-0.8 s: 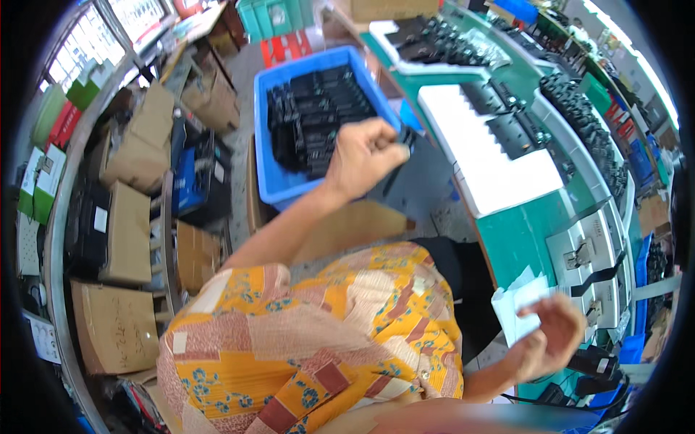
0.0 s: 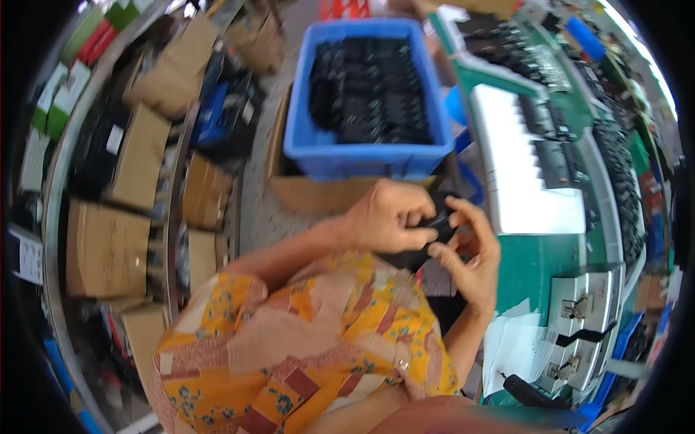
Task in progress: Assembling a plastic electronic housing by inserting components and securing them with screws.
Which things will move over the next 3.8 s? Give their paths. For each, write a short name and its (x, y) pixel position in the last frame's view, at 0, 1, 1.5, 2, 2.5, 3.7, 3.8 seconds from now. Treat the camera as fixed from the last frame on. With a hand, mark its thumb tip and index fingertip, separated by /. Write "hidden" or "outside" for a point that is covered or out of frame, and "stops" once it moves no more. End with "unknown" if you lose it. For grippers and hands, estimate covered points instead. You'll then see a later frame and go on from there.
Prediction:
black plastic electronic housing: (439, 225) (407, 95) (397, 99) (360, 110) hidden (306, 121) (321, 118)
left hand: (429, 234)/(428, 219) (340, 107)/(318, 100) (329, 105)/(326, 105) (347, 107)/(344, 98) (311, 69)/(302, 70) (322, 112)/(316, 116) (320, 117)/(314, 120)
right hand: (430, 249)/(450, 206) (431, 86)/(435, 80) (419, 94)/(418, 84) (383, 99)/(367, 86) (379, 88)/(378, 73) (409, 127)/(409, 124) (406, 128)/(406, 124)

